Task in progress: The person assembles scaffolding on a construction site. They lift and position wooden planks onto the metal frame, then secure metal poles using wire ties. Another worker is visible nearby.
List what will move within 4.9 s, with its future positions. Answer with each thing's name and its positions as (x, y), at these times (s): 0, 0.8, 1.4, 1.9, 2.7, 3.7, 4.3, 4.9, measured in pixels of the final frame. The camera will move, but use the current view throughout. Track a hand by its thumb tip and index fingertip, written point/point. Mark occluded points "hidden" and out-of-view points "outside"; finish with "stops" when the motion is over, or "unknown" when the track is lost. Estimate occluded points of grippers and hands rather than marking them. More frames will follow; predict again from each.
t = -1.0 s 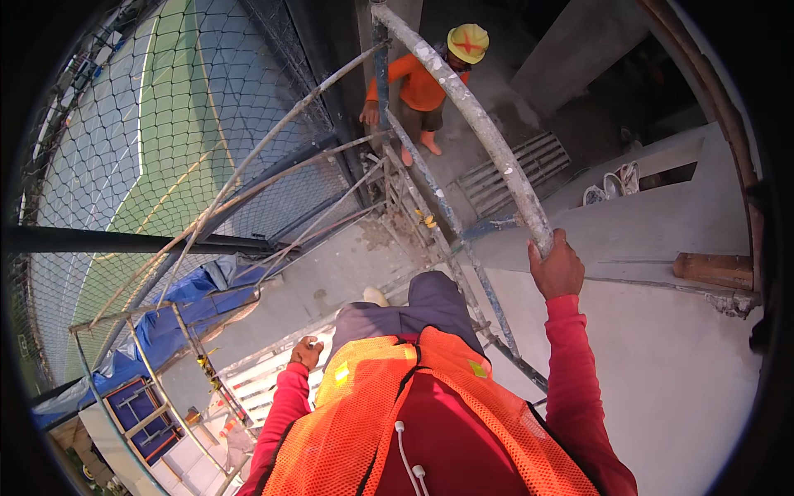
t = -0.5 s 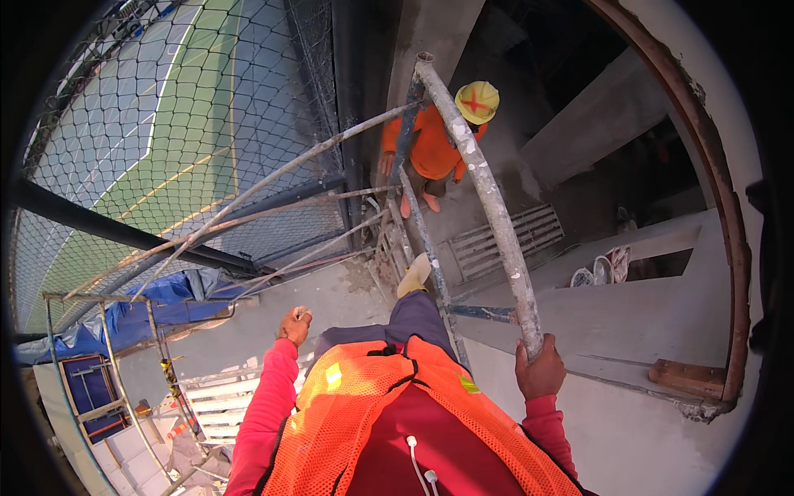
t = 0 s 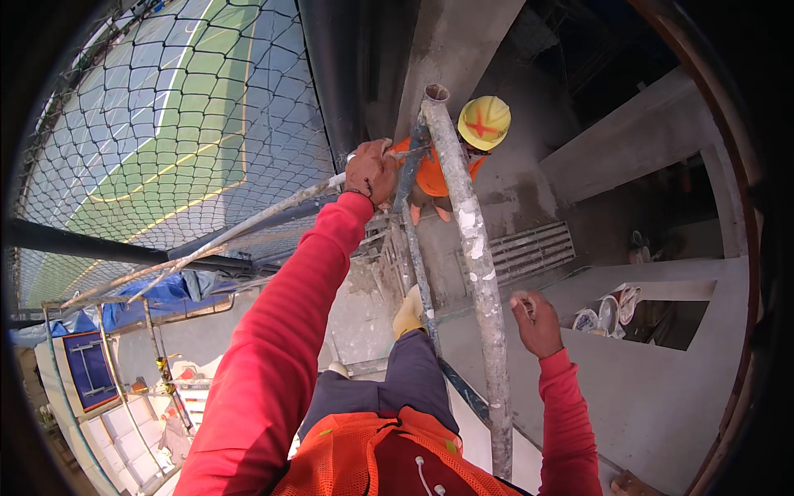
left hand: (388, 157)/(385, 141) (402, 123)/(403, 120) (415, 118)/(419, 131) (415, 114)/(409, 116) (423, 107)/(418, 98) (415, 105)/(413, 102) (423, 109)/(419, 118) (431, 113)/(424, 118)
right hand: (513, 301)/(515, 296) (439, 130)/(432, 131) (448, 122)/(441, 124) (420, 130)/(418, 132) (433, 122)/(432, 122) (417, 123)/(414, 127) stops

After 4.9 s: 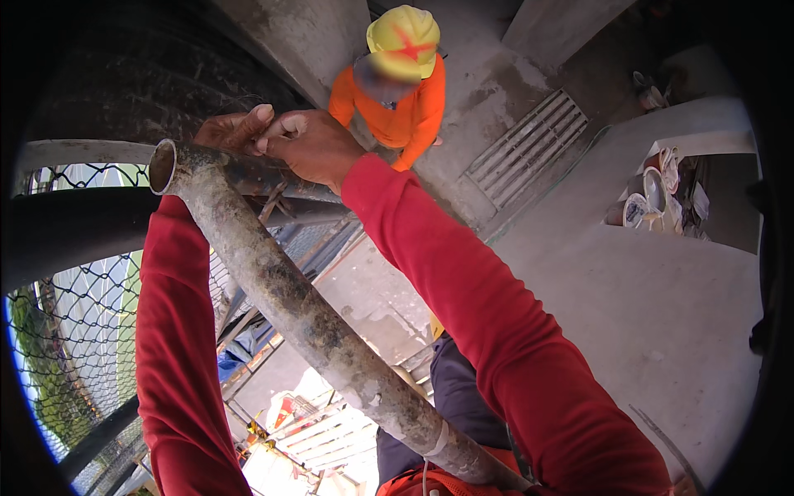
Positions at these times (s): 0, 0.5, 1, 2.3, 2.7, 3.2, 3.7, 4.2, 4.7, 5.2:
thin metal tie wire: (264, 140) (278, 156) (297, 201) (292, 174) (318, 249) (348, 322) (197, 438) (333, 251) (338, 265) (339, 264)
left hand: (267, 118)/(269, 128) (258, 124)/(257, 111) (223, 183)/(240, 163) (271, 192)/(263, 157) (265, 224)/(251, 192) (311, 364)/(305, 358) (198, 466)/(194, 443) (309, 317)/(323, 266) (329, 317)/(334, 278) (332, 316)/(337, 306)
right hand: (267, 147)/(268, 156) (268, 142)/(267, 153) (332, 182)/(327, 189) (350, 182)/(354, 181) (355, 307)/(347, 294) (450, 212)/(446, 222) (462, 398)/(567, 380) (358, 228)/(359, 219) (361, 315)/(349, 287) (353, 271)/(345, 260)

